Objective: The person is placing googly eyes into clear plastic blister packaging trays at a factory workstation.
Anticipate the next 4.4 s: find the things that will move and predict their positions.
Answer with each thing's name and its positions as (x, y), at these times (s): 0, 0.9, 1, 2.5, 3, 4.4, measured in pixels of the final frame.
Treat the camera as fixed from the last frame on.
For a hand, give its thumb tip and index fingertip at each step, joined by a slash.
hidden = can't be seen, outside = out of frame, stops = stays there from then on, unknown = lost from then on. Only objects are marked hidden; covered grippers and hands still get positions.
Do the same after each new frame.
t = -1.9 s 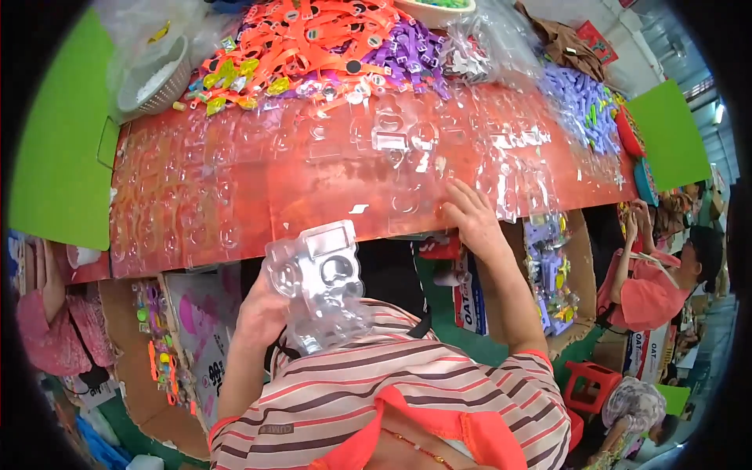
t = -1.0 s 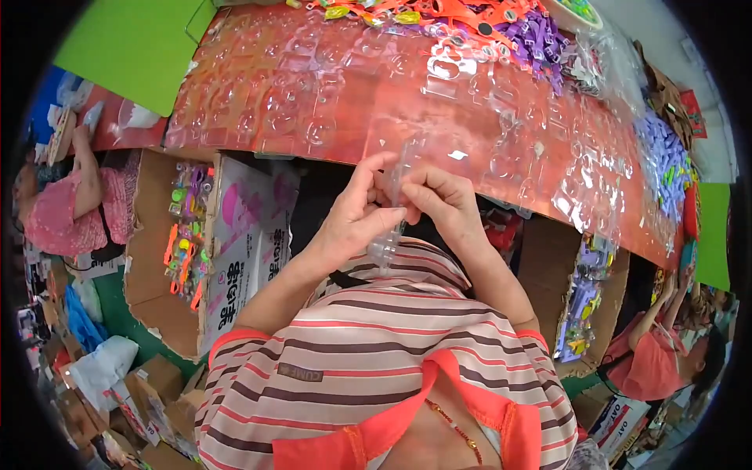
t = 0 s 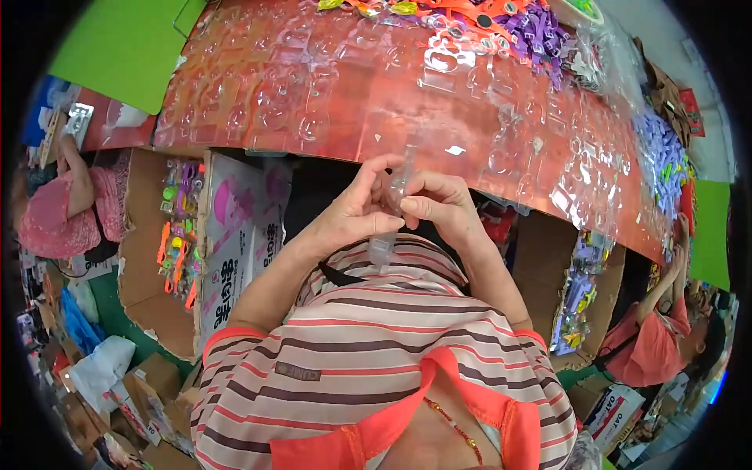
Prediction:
clear plastic blister tray: (392, 206) (388, 204) (389, 204) (640, 218) (569, 153) (468, 160)
clear plastic blister tray: hidden hidden hidden (234, 140) (368, 1) (344, 43)
left hand: (399, 224)/(401, 160) (394, 209)/(398, 158) (394, 208)/(398, 160) (190, 164)/(172, 143) outside (463, 187)/(477, 128)
right hand: (406, 200)/(405, 203) (405, 200)/(403, 197) (406, 200)/(403, 197) (655, 249)/(654, 223) (604, 204)/(608, 193) (499, 159)/(480, 157)

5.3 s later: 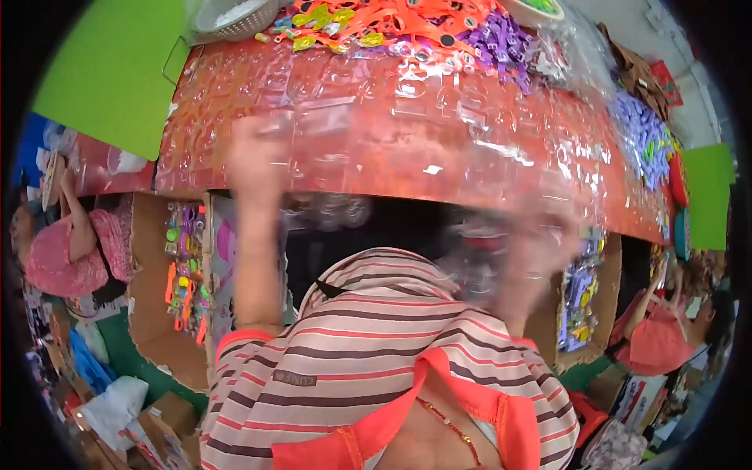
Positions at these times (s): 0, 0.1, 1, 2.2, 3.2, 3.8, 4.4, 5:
clear plastic blister tray: (311, 170) (233, 168) (322, 202) (303, 163) (355, 159) stops
clear plastic blister tray: (499, 229) (595, 219) (417, 162) (356, 161) (414, 162) (413, 153) (416, 145) (420, 147)
left hand: (267, 149)/(267, 133) (194, 168)/(191, 156) (276, 215)/(271, 191) (315, 178)/(312, 148) (409, 123)/(401, 116) (399, 112)/(407, 107) (380, 93)/(384, 81) (391, 100)/(397, 88)
right hand: (552, 211)/(549, 187) (628, 229)/(626, 198) (473, 189)/(461, 168) (348, 109)/(333, 112) (414, 191)/(414, 162) (420, 175)/(431, 140) (465, 136)/(460, 128) (472, 148)/(474, 136)

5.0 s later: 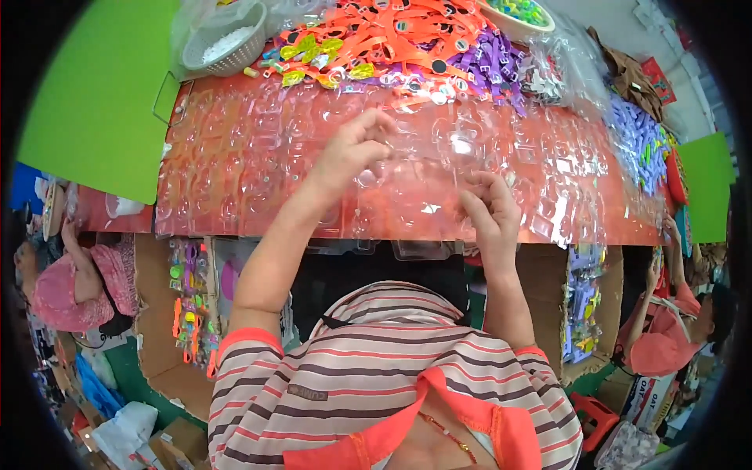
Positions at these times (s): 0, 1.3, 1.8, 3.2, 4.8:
clear plastic blister tray: (417, 197) (400, 204) (371, 193) hidden hidden
clear plastic blister tray: hidden (474, 205) (456, 194) hidden hidden
left hand: (385, 147)/(391, 133) (400, 211)/(401, 175) (392, 207)/(392, 167) outside outside
right hand: (468, 193)/(471, 179) (445, 222)/(458, 193) (419, 208)/(428, 177) outside outside

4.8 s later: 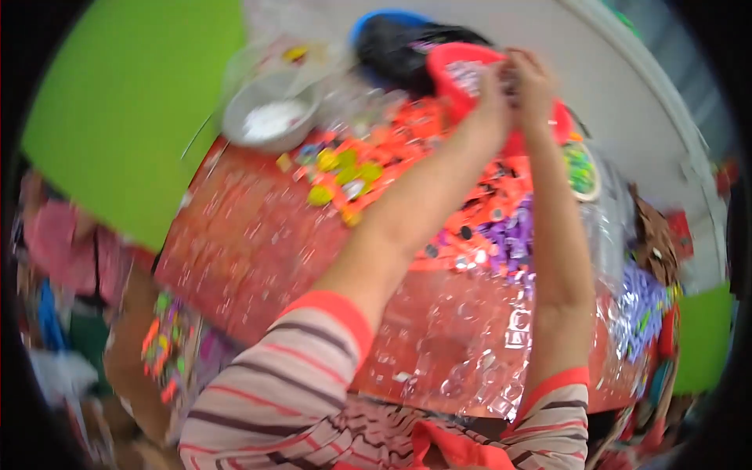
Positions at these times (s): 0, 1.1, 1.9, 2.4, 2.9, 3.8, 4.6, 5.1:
handful of toy eyeballs: (505, 82) (274, 214) (207, 259) (209, 278) (213, 284) (217, 292) (222, 301) (224, 306)
few toy eyeballs: hidden hidden (234, 166) (231, 156) (229, 158) (229, 160) (257, 166) (276, 175)
left hand: (497, 58)/(508, 64) (245, 196)/(250, 189) (194, 245)/(198, 237) (200, 262)/(203, 255) (204, 270)/(207, 262) (208, 279)/(212, 268) (213, 288)/(218, 277) (216, 292)/(221, 281)
right hand: (510, 56)/(504, 49) (303, 195)/(294, 191) (224, 164)/(225, 154) (222, 158)/(224, 148) (224, 158)/(224, 151) (229, 155)/(226, 152) (250, 162)/(248, 159) (269, 169)/(268, 162)

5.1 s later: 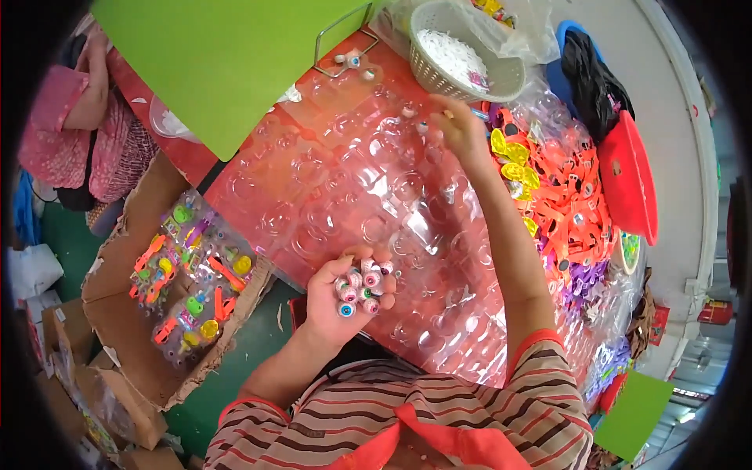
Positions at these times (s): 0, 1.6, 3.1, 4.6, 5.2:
handful of toy eyeballs: (361, 287) (402, 309) (439, 291) (431, 302) (434, 307)
few toy eyeballs: (439, 125) hidden (528, 243) hidden hidden
left hand: (341, 260)/(364, 251) (389, 283)/(415, 276) (434, 263)/(453, 255) (430, 281)/(446, 273) (431, 283)/(449, 276)
right hand: (437, 114)/(433, 103) (487, 175)/(485, 163) (534, 217)/(534, 210) (479, 214)/(480, 214) (517, 223)/(520, 218)

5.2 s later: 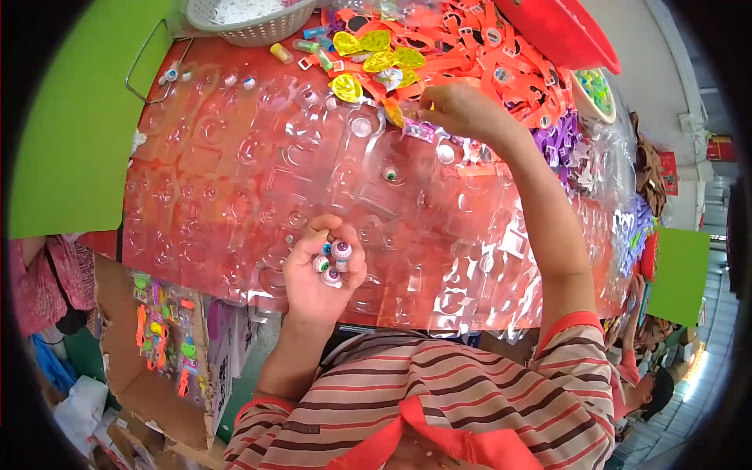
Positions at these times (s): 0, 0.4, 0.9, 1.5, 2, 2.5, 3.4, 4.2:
handful of toy eyeballs: (333, 261) (344, 266) (358, 266) (341, 267) stops
left hand: (317, 235)/(333, 218) (329, 240)/(344, 224) (345, 242)/(360, 226) (328, 242)/(342, 226) (325, 241)/(341, 225) (325, 242)/(339, 230) stops
right hand: (421, 114)/(426, 106) (483, 87)/(475, 91) (406, 74)/(403, 74) (340, 96)/(334, 89) (349, 95)/(344, 91) (357, 103)/(360, 99) (347, 114)/(350, 108) (343, 118)/(341, 107)

